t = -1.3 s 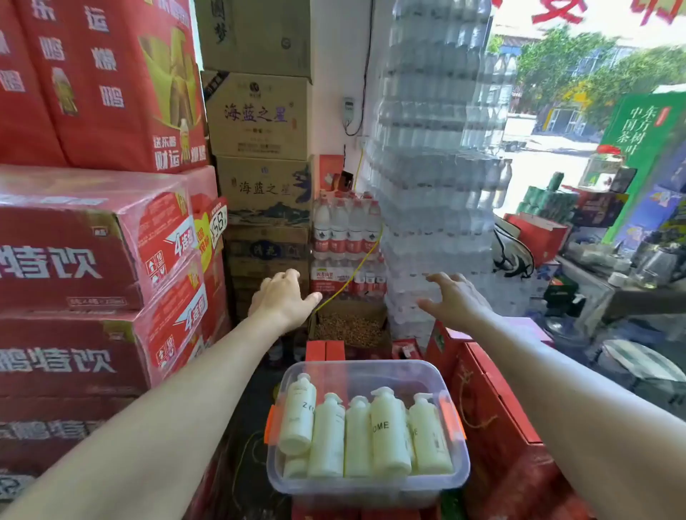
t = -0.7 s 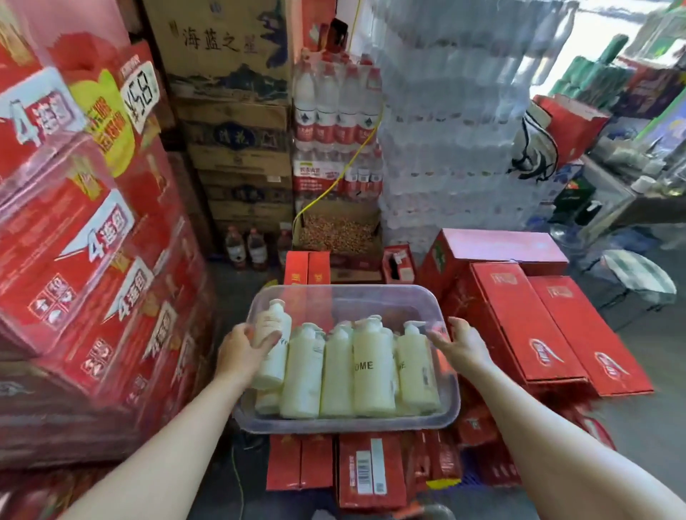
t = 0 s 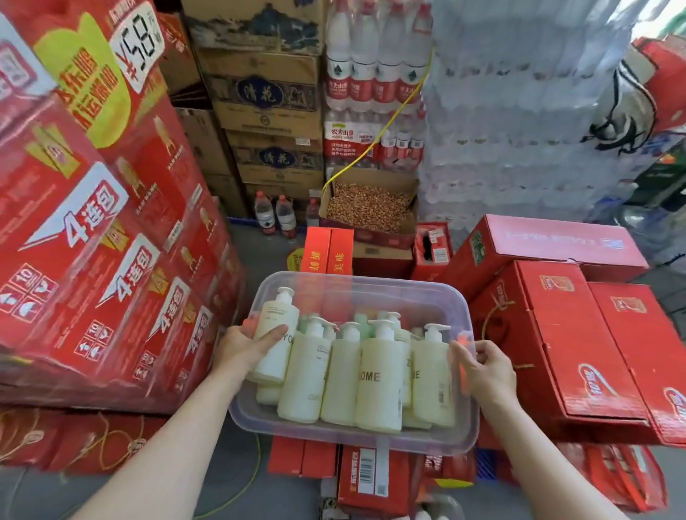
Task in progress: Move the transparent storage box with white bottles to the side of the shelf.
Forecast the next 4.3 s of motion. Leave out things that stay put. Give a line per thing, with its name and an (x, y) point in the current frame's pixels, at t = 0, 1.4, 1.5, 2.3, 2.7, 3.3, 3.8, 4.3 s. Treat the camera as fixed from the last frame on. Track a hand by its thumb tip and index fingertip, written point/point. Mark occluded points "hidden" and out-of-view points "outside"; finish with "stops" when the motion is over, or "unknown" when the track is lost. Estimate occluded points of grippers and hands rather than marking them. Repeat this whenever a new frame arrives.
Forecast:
transparent storage box of white bottles: (357, 365) outside outside outside outside outside outside outside
left hand: (288, 325)/(264, 335) outside outside outside outside outside outside outside
right hand: (455, 340)/(462, 357) outside outside outside outside outside outside outside

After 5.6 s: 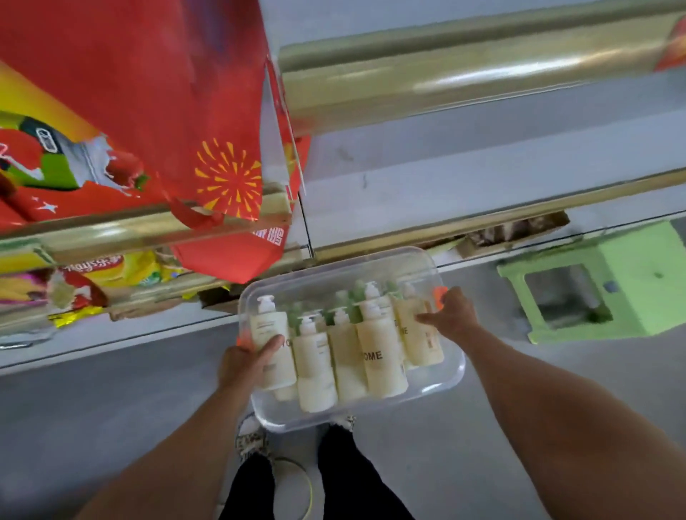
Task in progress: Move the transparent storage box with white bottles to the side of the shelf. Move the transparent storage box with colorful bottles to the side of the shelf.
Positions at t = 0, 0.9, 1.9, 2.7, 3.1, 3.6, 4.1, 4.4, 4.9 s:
transparent storage box of white bottles: (349, 339) (330, 366) hidden hidden hidden hidden hidden hidden hidden
left hand: (282, 338)/(266, 358) (166, 366)/(118, 356) unknown
right hand: (414, 318)/(444, 302) (280, 317)/(291, 300) unknown

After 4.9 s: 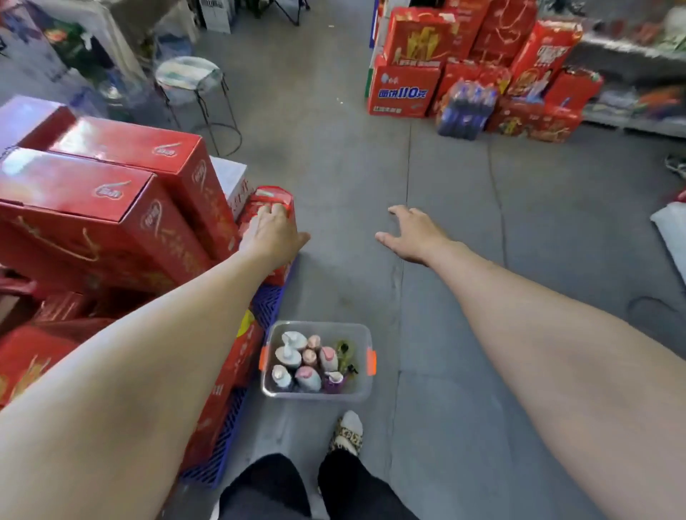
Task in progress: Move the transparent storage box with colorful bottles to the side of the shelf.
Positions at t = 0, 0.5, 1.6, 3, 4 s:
transparent storage box of colorful bottles: (318, 361) (318, 361) (320, 365) (413, 439) outside
left hand: (308, 233)/(277, 213) (292, 319)/(274, 325) (287, 352)/(278, 356) (450, 382)/(431, 351) outside
right hand: (375, 233)/(393, 210) (358, 310)/(370, 306) (363, 355)/(366, 361) outside outside

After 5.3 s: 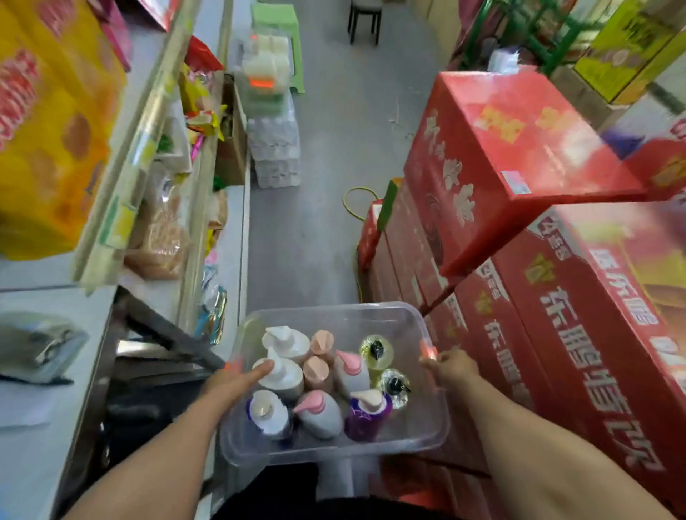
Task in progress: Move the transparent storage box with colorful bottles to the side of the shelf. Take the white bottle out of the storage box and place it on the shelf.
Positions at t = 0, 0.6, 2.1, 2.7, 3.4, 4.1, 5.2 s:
transparent storage box of colorful bottles: (334, 384) (312, 225) (346, 28) outside outside outside outside
left hand: (275, 359)/(246, 357) (267, 170)/(242, 197) outside/(304, 10) outside outside outside outside
right hand: (419, 361)/(437, 378) (374, 196)/(384, 199) outside outside outside outside outside

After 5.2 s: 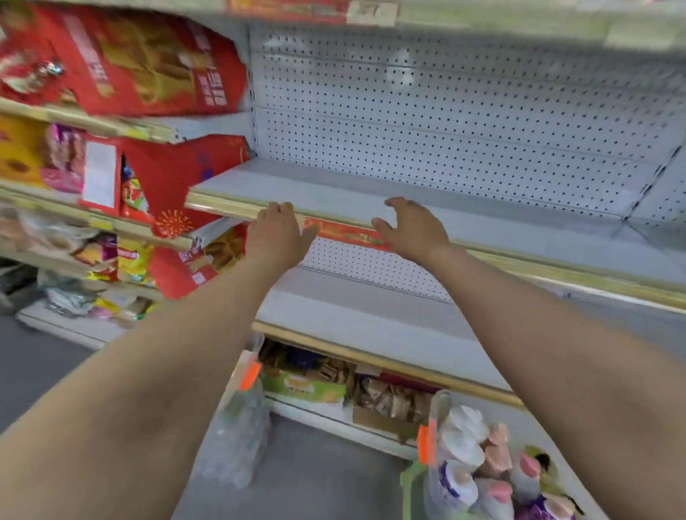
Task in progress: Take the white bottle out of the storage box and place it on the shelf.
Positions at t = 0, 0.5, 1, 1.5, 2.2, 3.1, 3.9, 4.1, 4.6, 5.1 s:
white ZYOME pump bottle: hidden (193, 368) (193, 368) (193, 368) (189, 369) (197, 355) (193, 285) (195, 256) (231, 170) (264, 158)
white ZYOME pump bottle: hidden (159, 343) (159, 343) (159, 343) (159, 343) (153, 340) (156, 275) (152, 240) (177, 170) (206, 156)
left hand: (316, 223)/(284, 208) (191, 158)/(163, 148) (175, 164)/(154, 158) (176, 257)/(163, 257) (161, 341)/(156, 337) (158, 337)/(139, 335) (149, 270)/(160, 277) (139, 235)/(160, 244) (172, 171)/(191, 178) (201, 154)/(221, 166)
right hand: (375, 220)/(388, 201) (237, 157)/(264, 139) (201, 167)/(225, 153) (204, 260)/(222, 253) (177, 351)/(212, 365) (188, 339)/(195, 359) (190, 271)/(194, 285) (197, 245)/(196, 255) (224, 155)/(242, 169) (257, 152)/(277, 149)

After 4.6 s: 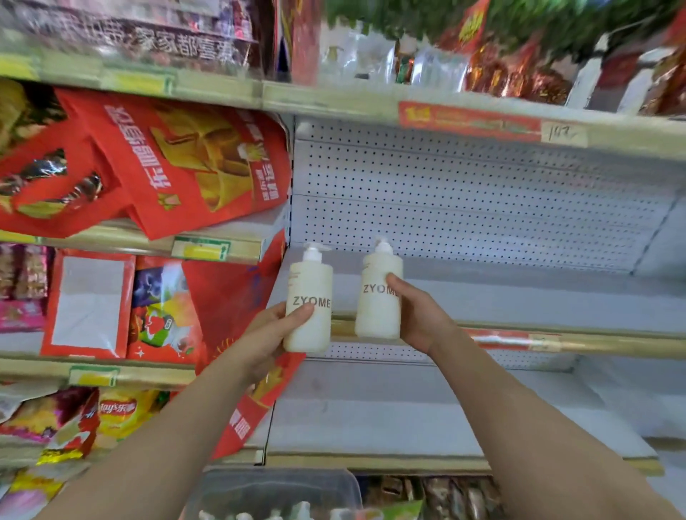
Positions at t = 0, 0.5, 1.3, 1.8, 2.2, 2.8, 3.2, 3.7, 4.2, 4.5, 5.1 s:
white ZYOME pump bottle: (379, 294) (354, 259) (323, 240) (325, 240) (325, 238) (316, 244) (316, 243) (311, 248) (311, 248) (311, 248) hidden
white ZYOME pump bottle: (309, 303) (320, 272) (319, 267) (359, 254) (359, 245) (348, 246) (347, 244) (342, 250) (342, 250) (342, 250) hidden
left hand: (318, 310)/(316, 309) (329, 275)/(322, 279) (323, 269)/(321, 270) (367, 251)/(363, 259) (338, 235)/(309, 231) (327, 239)/(304, 223) (328, 241)/(297, 227) (308, 221)/(291, 211) (262, 321)/(240, 312) (250, 425)/(232, 417) outside
right hand: (382, 279)/(371, 286) (350, 255)/(358, 246) (325, 238)/(335, 236) (357, 240)/(354, 246) (356, 234)/(358, 235) (343, 248)/(350, 232) (343, 246)/(353, 230) (347, 221)/(359, 203) (306, 328)/(328, 309) (300, 424)/(322, 407) outside

